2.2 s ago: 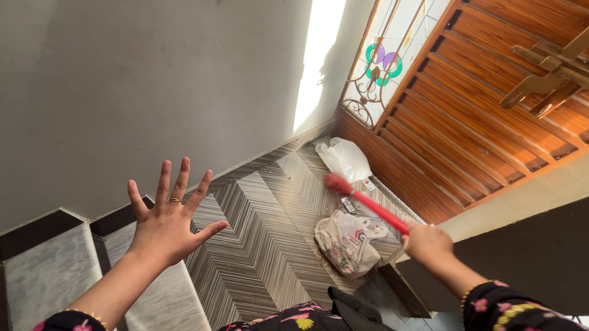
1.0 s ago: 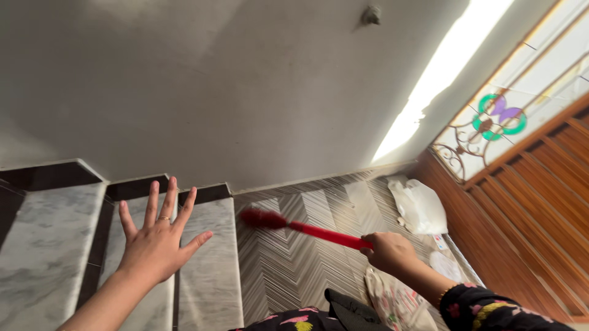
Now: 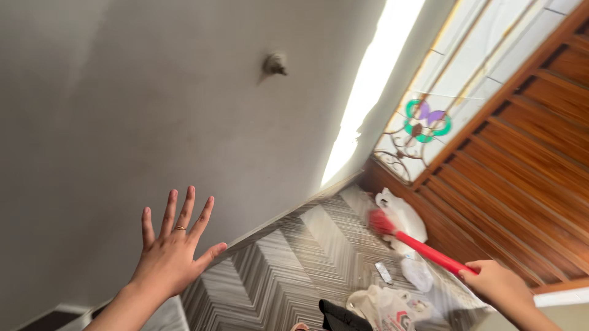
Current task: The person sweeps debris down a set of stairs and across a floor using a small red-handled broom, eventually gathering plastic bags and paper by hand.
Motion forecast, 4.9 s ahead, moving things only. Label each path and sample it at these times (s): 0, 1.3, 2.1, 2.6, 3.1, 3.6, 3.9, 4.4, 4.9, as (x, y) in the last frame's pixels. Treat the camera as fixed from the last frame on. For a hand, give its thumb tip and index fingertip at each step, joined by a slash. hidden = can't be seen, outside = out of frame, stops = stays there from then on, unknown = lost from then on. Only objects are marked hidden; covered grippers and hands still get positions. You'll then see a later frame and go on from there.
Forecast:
red-handled broom: (423, 248) (375, 235) (389, 266) outside outside outside outside (360, 326) (394, 326)
beige printed plastic bag: (390, 310) (390, 310) (390, 310) (390, 310) (390, 310) (390, 310) (378, 236) (385, 217) (400, 252)
left hand: (224, 246)/(213, 194) (327, 149)/(344, 109) (343, 158)/(370, 127) (339, 171)/(365, 146) (345, 173)/(373, 147) (348, 186)/(380, 160) (337, 180)/(365, 153) (323, 168)/(346, 141) (327, 174)/(351, 148)
right hand: (461, 271)/(468, 265) (380, 238)/(385, 240) (379, 254)/(381, 258) outside outside outside outside outside outside

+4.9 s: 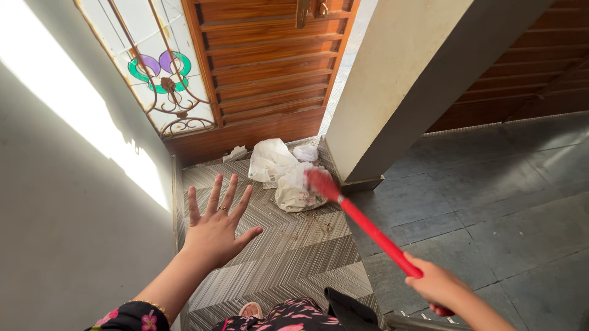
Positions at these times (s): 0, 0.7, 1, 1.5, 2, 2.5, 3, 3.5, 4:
red-handled broom: (373, 232) (394, 278) (421, 281) (396, 216) stops
left hand: (261, 231)/(250, 187) (274, 219)/(264, 177) (286, 209)/(275, 165) (298, 151)/(288, 104) (268, 95)/(260, 52) (256, 90)/(246, 50) (262, 98)/(255, 60) (281, 99)/(277, 62) (303, 106)/(303, 68)
right hand: (410, 282)/(410, 251) outside/(449, 308) (492, 312)/(481, 298) (420, 171)/(462, 123) (397, 126)/(449, 73) (403, 139)/(446, 99) (407, 150)/(451, 119) (416, 161)/(461, 137) (417, 135)/(452, 115)

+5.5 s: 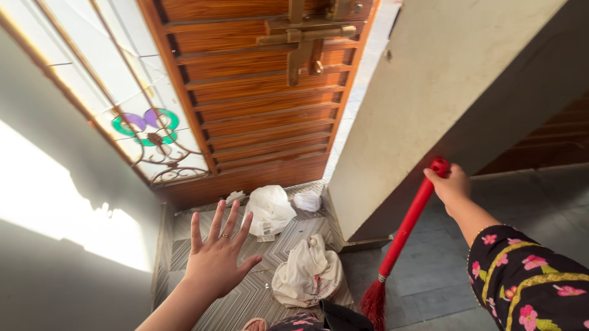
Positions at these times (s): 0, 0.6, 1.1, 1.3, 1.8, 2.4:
beige printed plastic bag: (307, 274) (307, 274) (307, 274) (307, 274) (324, 250) (319, 246)
left hand: (262, 257)/(250, 214) (281, 237)/(268, 200) (330, 217)/(324, 189) (327, 215)/(320, 190) (286, 212)/(271, 190) (319, 233)/(302, 233)
right hand: (424, 171)/(437, 169) (376, 245)/(390, 242) (356, 254)/(360, 249) (358, 250)/(358, 250) (355, 234)/(354, 232) (366, 240)/(374, 233)

